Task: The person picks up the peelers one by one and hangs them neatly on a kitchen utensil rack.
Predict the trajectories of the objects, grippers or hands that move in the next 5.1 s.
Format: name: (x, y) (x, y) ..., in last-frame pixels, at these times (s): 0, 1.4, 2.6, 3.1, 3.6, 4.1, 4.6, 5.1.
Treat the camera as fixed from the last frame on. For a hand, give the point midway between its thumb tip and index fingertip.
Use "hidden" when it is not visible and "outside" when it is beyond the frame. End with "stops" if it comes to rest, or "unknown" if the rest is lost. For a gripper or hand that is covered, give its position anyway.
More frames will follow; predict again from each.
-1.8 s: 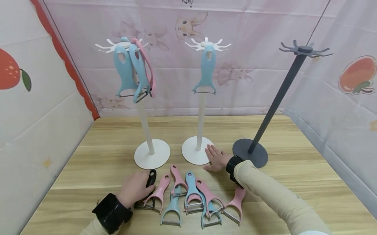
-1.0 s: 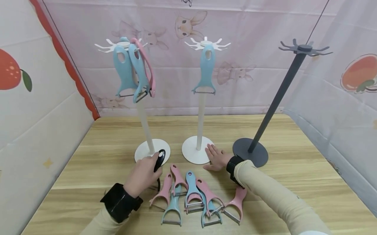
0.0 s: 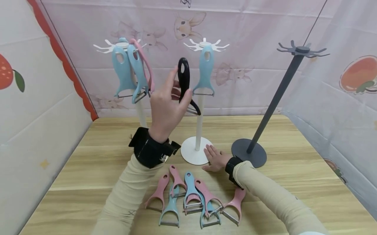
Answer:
black peeler: (185, 85) (195, 71) stops
pink peeler: (159, 192) (159, 192) (162, 186) (162, 172) (178, 125) (183, 81) (186, 62) (186, 67)
left hand: (182, 80) (177, 122) (159, 190) (160, 173) (175, 124) (179, 83) (182, 67) (184, 84)

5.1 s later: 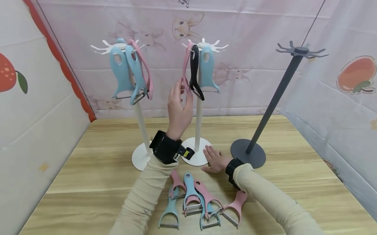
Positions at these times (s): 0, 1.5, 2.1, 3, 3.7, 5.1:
pink peeler: (177, 181) (179, 187) (177, 190) (180, 133) (174, 86) (186, 53)
left hand: (183, 85) (175, 174) (174, 177) (178, 124) (172, 83) (182, 49)

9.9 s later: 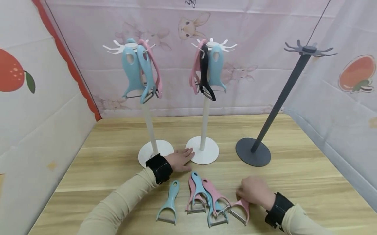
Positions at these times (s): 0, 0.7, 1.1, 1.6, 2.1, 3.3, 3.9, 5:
pink peeler: (243, 204) (242, 197) (237, 178) (241, 115) (234, 70) (227, 71) stops
right hand: (239, 193) (236, 186) (233, 173) (236, 113) (230, 66) (233, 105) (246, 137) (249, 154)

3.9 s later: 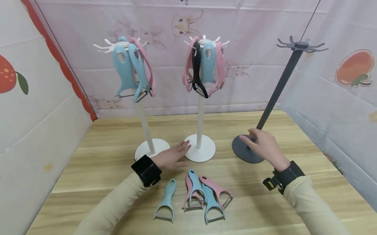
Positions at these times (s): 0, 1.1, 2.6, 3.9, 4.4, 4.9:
mint green peeler: (167, 200) (170, 196) (232, 126) (301, 67) (295, 71) (295, 71)
left hand: (186, 155) (172, 192) (232, 122) (295, 78) (263, 119) (233, 162)
right hand: (242, 134) (246, 151) (245, 150) unknown

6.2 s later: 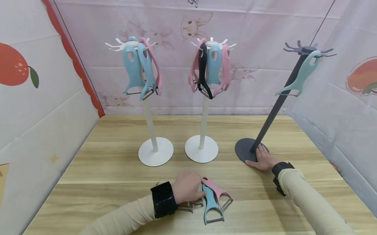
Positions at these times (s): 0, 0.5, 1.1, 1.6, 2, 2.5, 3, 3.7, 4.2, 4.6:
light blue peeler: (197, 196) (199, 195) (201, 174) (211, 159) (235, 138) (255, 116) (273, 91) (288, 72) (292, 69) (293, 72)
left hand: (196, 190) (199, 194) (203, 181) (212, 165) (234, 148) (258, 124) (272, 106) (281, 86) (286, 81) (281, 91)

